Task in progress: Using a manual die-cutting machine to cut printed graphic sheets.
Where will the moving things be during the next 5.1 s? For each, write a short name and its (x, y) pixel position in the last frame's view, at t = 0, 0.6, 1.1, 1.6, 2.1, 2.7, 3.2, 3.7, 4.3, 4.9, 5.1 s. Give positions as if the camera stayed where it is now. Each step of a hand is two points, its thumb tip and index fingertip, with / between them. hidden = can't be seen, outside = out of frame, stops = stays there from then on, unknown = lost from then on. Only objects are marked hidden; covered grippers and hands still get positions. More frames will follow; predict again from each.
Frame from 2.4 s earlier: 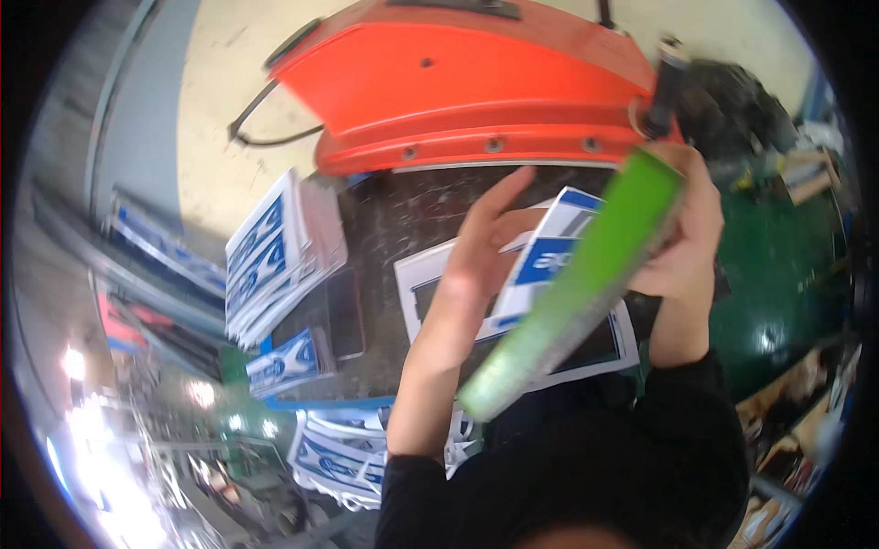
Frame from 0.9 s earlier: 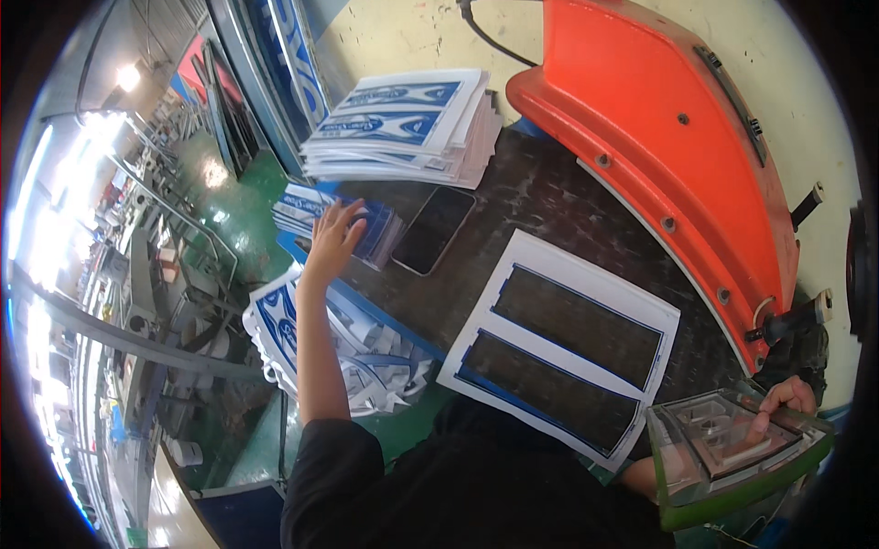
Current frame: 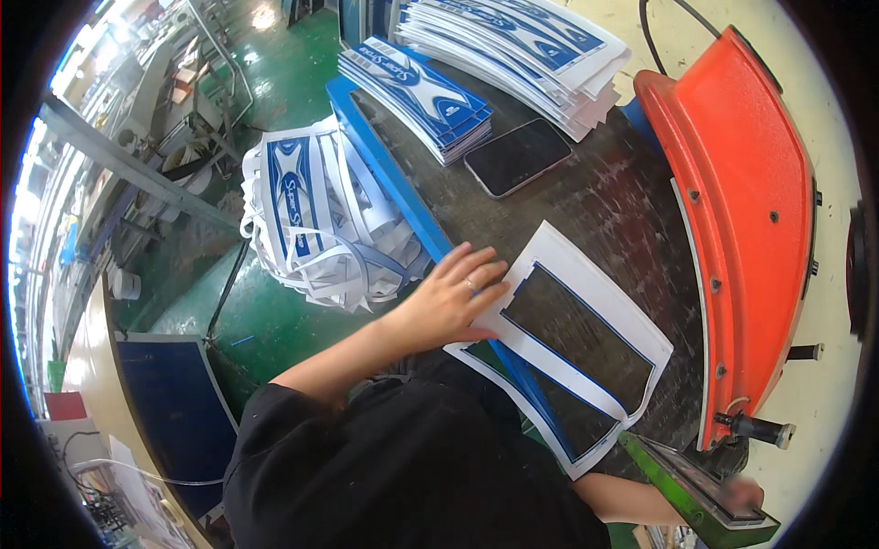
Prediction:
clear cutting die with green edge: (698, 491) (688, 491) (679, 492) (675, 496) (694, 487) (688, 493) (678, 493) (633, 304) (593, 315) (590, 318) (571, 324)
white offcut sheet with two cutouts: (563, 350) (318, 146) (275, 165) (286, 170) stops
white sheet with two blue graphics: (529, 27) (529, 27) (529, 27) (529, 27) (551, 24) (594, 283) (597, 299) stops
left hand: (487, 322)/(508, 292) (211, 119)/(211, 93) (319, 187)/(295, 164) (375, 75)/(380, 55) (531, 20)/(536, 17) (564, 343)/(606, 316) (552, 361)/(596, 341) (517, 199)/(535, 177) (512, 305)/(560, 225) (507, 301)/(558, 209) (472, 298)/(527, 213)
right hand: (734, 496)/(737, 485) (750, 494)/(753, 482) (751, 482)/(754, 473) (733, 494)/(729, 491) (730, 482)/(749, 475) (732, 488)/(745, 479) (726, 482)/(740, 463) (639, 299)/(676, 259) (609, 385)/(671, 358) (591, 413)/(661, 387) (573, 419)/(647, 396)

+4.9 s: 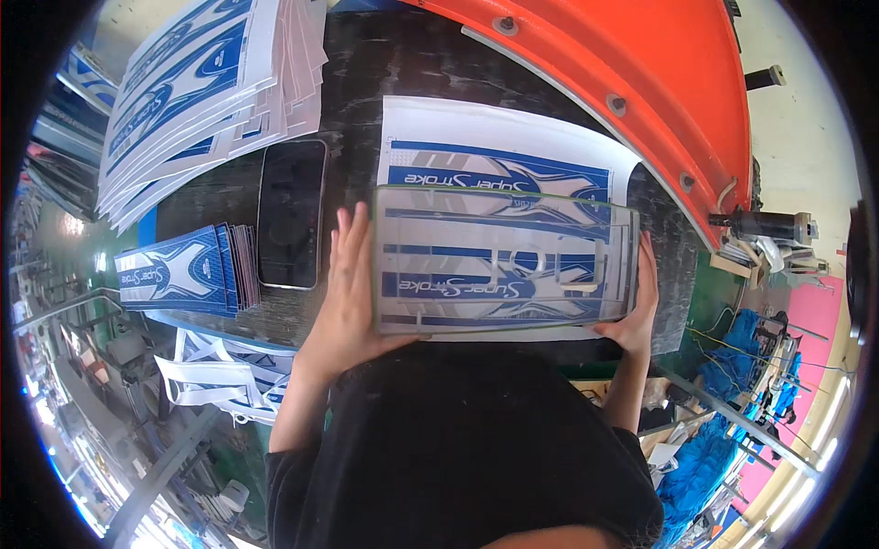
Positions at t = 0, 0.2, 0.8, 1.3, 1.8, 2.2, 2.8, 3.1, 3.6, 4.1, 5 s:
clear cutting die with green edge: (505, 264) (492, 286) (490, 290) (488, 285) (506, 279) (513, 275) (533, 261) (528, 262) (530, 266) (531, 268) hidden
left hand: (420, 328)/(371, 222) (395, 347)/(352, 252) (414, 351)/(353, 259) (400, 335)/(354, 254) (398, 336)/(357, 252) (369, 325)/(341, 274) unknown
right hand: (581, 326)/(634, 238) (568, 345)/(625, 261) (571, 336)/(621, 256) (563, 326)/(616, 250) (566, 337)/(622, 262) (548, 328)/(610, 253) (539, 318)/(604, 240) (541, 316)/(602, 238) (545, 321)/(604, 245) (544, 324)/(606, 247) unknown

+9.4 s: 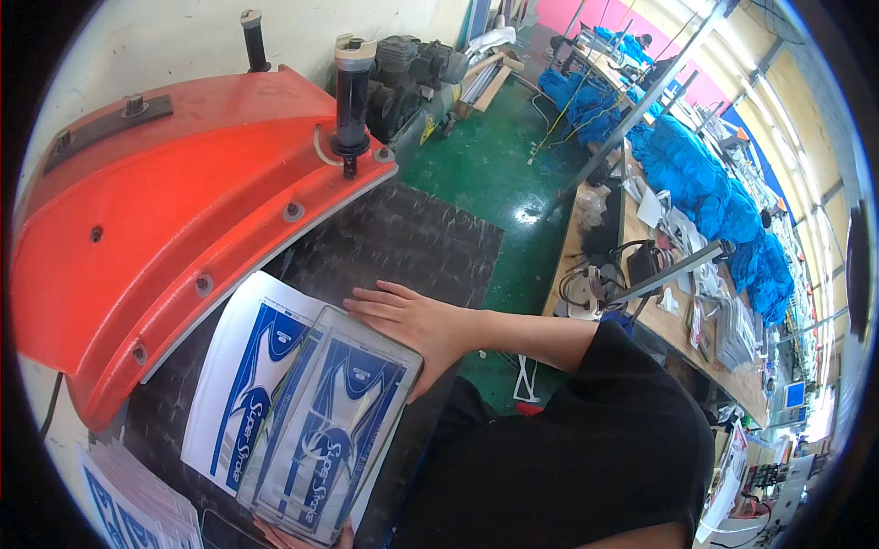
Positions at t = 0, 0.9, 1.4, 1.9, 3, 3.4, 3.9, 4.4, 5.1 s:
clear cutting die with green edge: (334, 423) (334, 425) (334, 423) (331, 427) (339, 432) (336, 433) (337, 434) (339, 436) (340, 447)
left hand: (346, 520)/(266, 523) (347, 519)/(266, 523) (342, 517)/(260, 519) (337, 519)/(258, 520) (364, 521)/(281, 524) (368, 523)/(279, 530) unknown

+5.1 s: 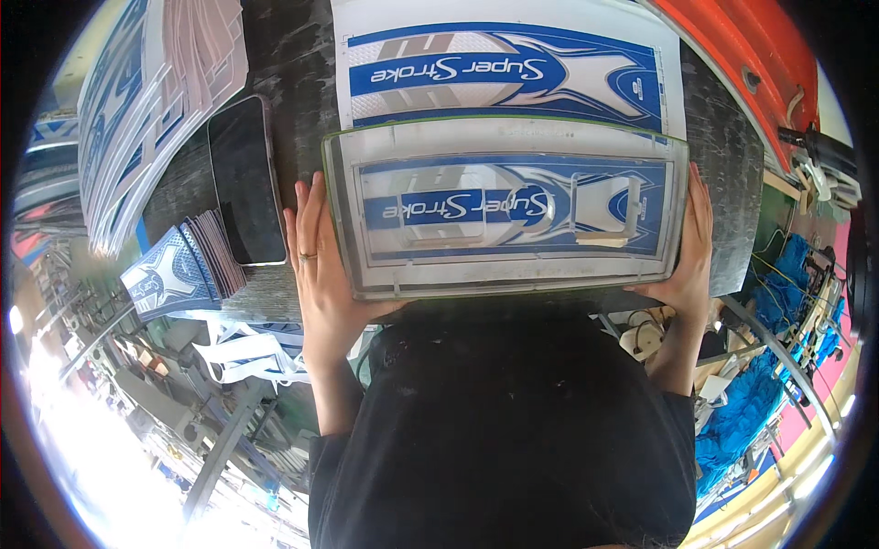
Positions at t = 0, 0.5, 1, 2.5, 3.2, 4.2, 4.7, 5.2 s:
clear cutting die with green edge: (508, 209) (508, 212) (505, 210) (505, 208) (504, 210) (534, 206) (512, 214) (542, 209)
left hand: (412, 284)/(329, 192) (414, 289)/(334, 193) (418, 288)/(334, 195) (424, 283)/(317, 195) (427, 291)/(334, 202) (410, 285)/(326, 210) (406, 292)/(321, 209) (402, 291)/(314, 207)

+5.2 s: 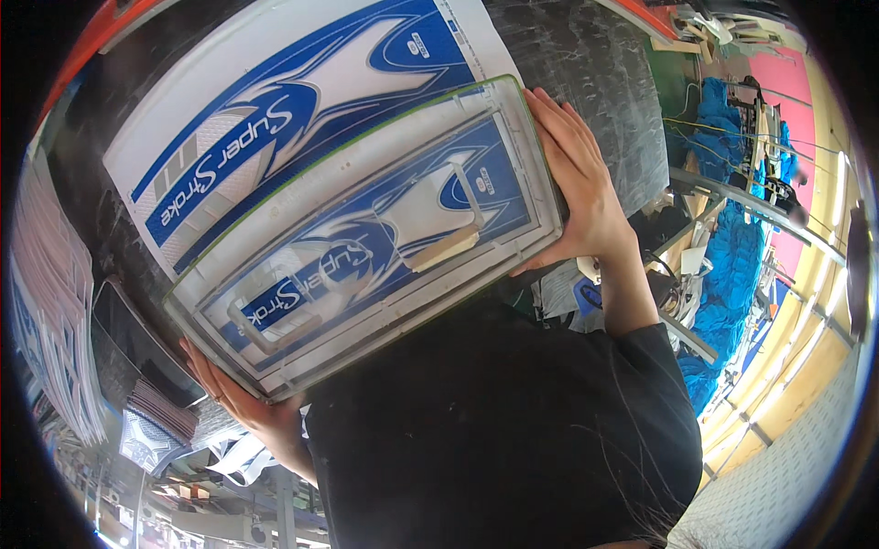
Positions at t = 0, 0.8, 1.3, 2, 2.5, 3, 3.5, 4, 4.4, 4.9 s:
clear cutting die with green edge: (371, 244) (376, 238) (376, 239) (348, 260) (334, 270) (359, 255) (312, 273) (332, 274) stops
right hand: (509, 269)/(528, 112) (509, 271)/(526, 116) (507, 274)/(522, 116) (519, 253)/(530, 109) (532, 252)/(544, 105) (554, 253)/(552, 104) (596, 212)/(566, 91) unknown

